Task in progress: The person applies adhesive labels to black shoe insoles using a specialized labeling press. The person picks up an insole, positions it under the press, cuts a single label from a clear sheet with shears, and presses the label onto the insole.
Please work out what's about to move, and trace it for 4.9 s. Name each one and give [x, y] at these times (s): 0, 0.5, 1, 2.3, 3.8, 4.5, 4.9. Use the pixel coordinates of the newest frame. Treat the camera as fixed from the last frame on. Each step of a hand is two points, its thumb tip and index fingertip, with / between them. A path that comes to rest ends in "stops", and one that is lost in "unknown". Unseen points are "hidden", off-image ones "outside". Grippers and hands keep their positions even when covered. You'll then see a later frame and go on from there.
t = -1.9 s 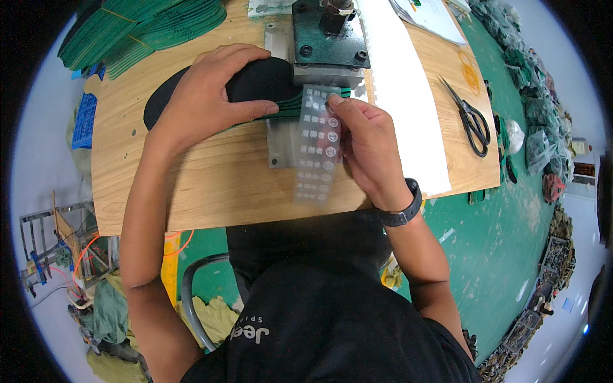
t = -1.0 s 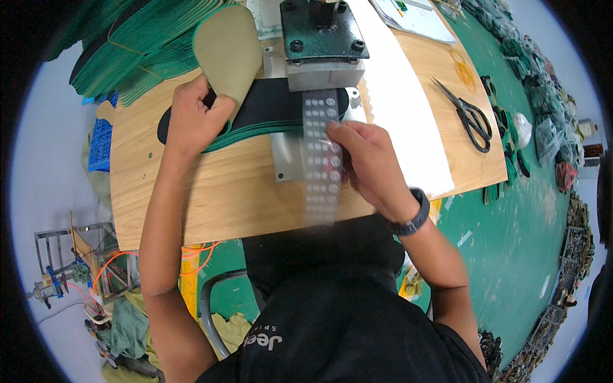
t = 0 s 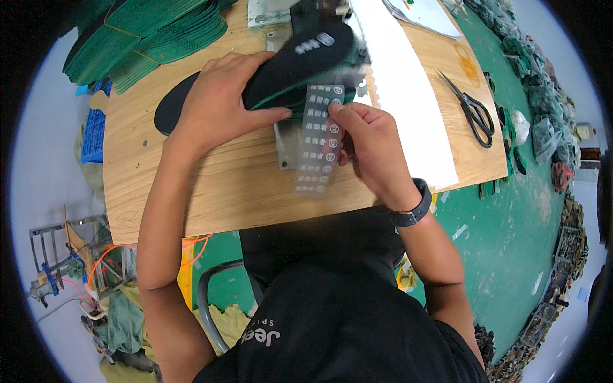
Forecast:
stack of black and green insoles: [259, 88] [252, 97] [251, 96] [253, 86] [252, 96] stops
clear label sheet: [320, 139] [346, 178] [324, 136] [360, 169] [324, 131] stops
left hand: [273, 108]/[268, 55] [244, 76]/[244, 61] [241, 52]/[238, 57] [261, 102]/[244, 73] [255, 74]/[244, 72] [252, 67]/[235, 83] [250, 63]/[232, 86]
right hand: [335, 106]/[329, 129] [354, 161]/[348, 182] [332, 111]/[331, 133] [388, 135]/[372, 150] [330, 102]/[331, 124] stops

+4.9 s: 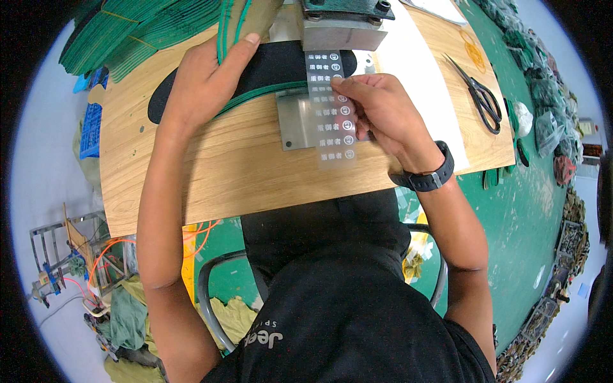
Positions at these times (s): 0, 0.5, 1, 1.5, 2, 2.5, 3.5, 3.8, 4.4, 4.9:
stack of black and green insoles: [254, 73] [254, 74] [253, 76] [256, 79] [254, 70] [244, 79] [256, 72] [250, 78] [240, 78] [257, 69]
clear label sheet: [331, 109] [333, 111] [332, 113] [333, 120] [335, 111] [337, 107] [328, 110] [362, 109] [329, 98] [325, 104]
left hand: [254, 37]/[235, 64] [257, 42]/[236, 62] [256, 43]/[237, 63] [263, 52]/[243, 59] [266, 81]/[256, 39] [219, 48]/[223, 50] [266, 89]/[252, 53] [245, 64]/[238, 56] [224, 54]/[216, 61] [267, 83]/[261, 33]
right hand: [336, 80]/[341, 105] [338, 83]/[341, 108] [338, 85]/[343, 111] [337, 84]/[338, 109] [346, 91]/[341, 111] [346, 84]/[345, 109] [343, 86]/[341, 109] [368, 95]/[364, 114] [336, 85]/[343, 110] [336, 86]/[337, 109]

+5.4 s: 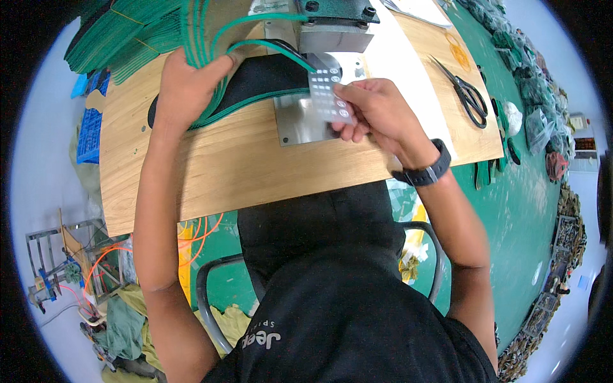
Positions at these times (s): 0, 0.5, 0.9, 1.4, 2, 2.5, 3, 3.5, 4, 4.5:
stack of black and green insoles: [239, 79] [238, 81] [259, 76] [254, 72] [235, 83] [240, 84] [256, 74] [235, 82] [234, 85] [240, 82]
clear label sheet: [329, 92] [323, 90] [323, 100] [354, 94] [319, 85] [318, 96] [334, 84] [317, 87] [313, 87] [314, 92]
left hand: [230, 56]/[224, 56] [228, 57]/[219, 58] [252, 77]/[240, 48] [257, 88]/[251, 46] [222, 61]/[215, 59] [226, 63]/[217, 59] [254, 98]/[247, 34] [226, 66]/[215, 61] [226, 66]/[214, 59] [233, 73]/[221, 49]
right hand: [339, 89]/[338, 110] [331, 87]/[340, 108] [330, 87]/[335, 110] [364, 88]/[357, 105] [330, 91]/[331, 109] [328, 89]/[330, 111] [349, 90]/[348, 109] [328, 89]/[333, 110] stops

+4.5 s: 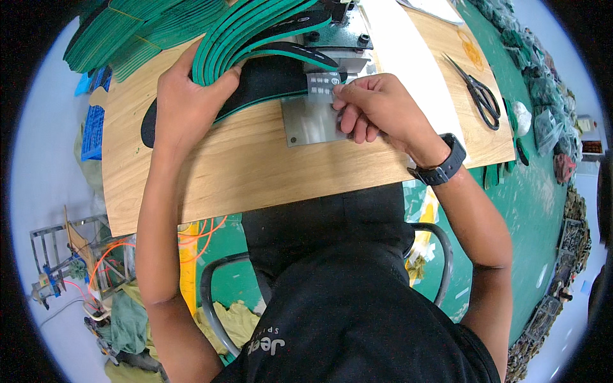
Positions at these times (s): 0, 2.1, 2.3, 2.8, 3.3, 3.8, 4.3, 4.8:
stack of black and green insoles: [244, 79] [256, 64] [255, 64] [235, 76] [221, 84] [225, 86] [223, 86] [228, 85]
clear label sheet: [323, 88] [403, 89] [436, 41] [327, 75] [321, 79] [319, 76] [318, 78] [319, 85]
left hand: [236, 69]/[223, 44] [253, 86]/[236, 30] [253, 88]/[239, 32] [224, 64]/[210, 40] [206, 63]/[193, 54] [211, 62]/[198, 50] [212, 62]/[198, 51] [219, 62]/[206, 52]
right hand: [338, 87]/[338, 108] [419, 82]/[402, 92] [444, 61]/[426, 58] [347, 87]/[341, 100] [340, 94]/[341, 109] [335, 88]/[337, 105] stops

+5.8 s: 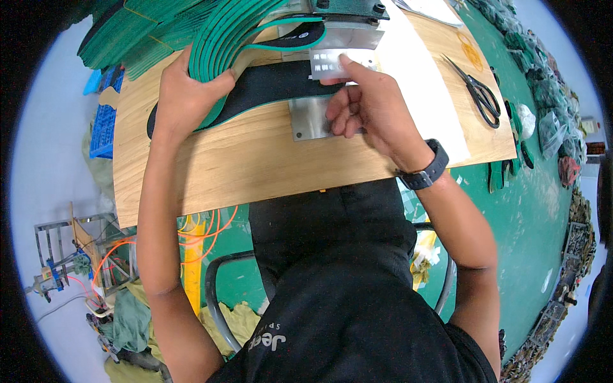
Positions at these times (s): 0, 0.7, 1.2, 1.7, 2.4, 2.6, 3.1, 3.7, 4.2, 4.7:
stack of black and green insoles: [241, 81] [230, 118] [223, 146] [270, 136] [504, 55] [496, 51] [474, 62] stops
stack of black and green insoles: hidden hidden hidden hidden hidden hidden hidden [178, 115] [169, 128] [181, 156]
yellow rubber band: hidden hidden hidden hidden hidden hidden hidden [139, 165] [168, 141] [179, 195]
left hand: [231, 72]/[219, 53] [212, 140]/[197, 96] [176, 193]/[138, 112] [102, 75]/[87, 50] [135, 26]/outside unknown
right hand: [349, 61]/[330, 90] [392, 123]/[394, 120] [253, 171]/[234, 114] [321, 172]/[331, 101] [517, 54]/[517, 58] [510, 49]/[503, 47] [504, 49]/[509, 43] [158, 195]/[148, 149] [233, 176]/[241, 155] [224, 219]/[221, 206]

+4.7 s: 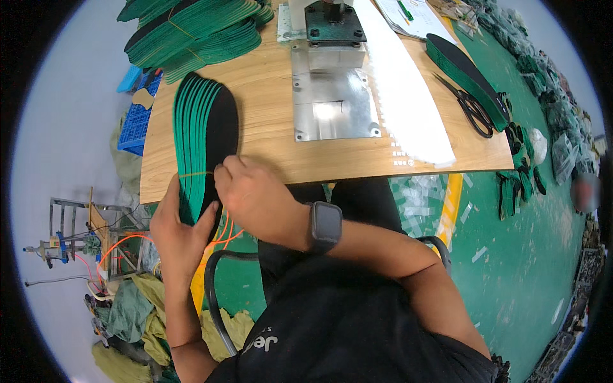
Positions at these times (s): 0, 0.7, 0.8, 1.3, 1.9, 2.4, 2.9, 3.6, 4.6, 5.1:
stack of black and green insoles: [204, 144] [260, 205] [235, 221] [148, 150] [266, 156] [268, 147] [272, 143] [277, 144] [279, 151] [282, 151]
yellow rubber band: [197, 173] [264, 251] [273, 229] [307, 151] [329, 105] [364, 118] [380, 118] [379, 129] [382, 132] [376, 135]
left hand: [211, 208]/[181, 173] [202, 285]/[188, 229] [191, 295]/[166, 238] [197, 239]/[176, 205] [208, 185]/[203, 138] [218, 176]/[194, 135] [223, 177]/[206, 134] [216, 171]/[200, 129] [174, 133]/[204, 118] [189, 133]/[212, 125]
right hand: [230, 197]/[229, 186] [316, 350]/[236, 327] [411, 269]/[315, 204] [185, 306]/[187, 199] [298, 177]/[294, 129] [339, 167]/[323, 106] [336, 149]/[334, 106] [349, 154]/[344, 100] [346, 169]/[352, 100] [340, 176]/[350, 95]

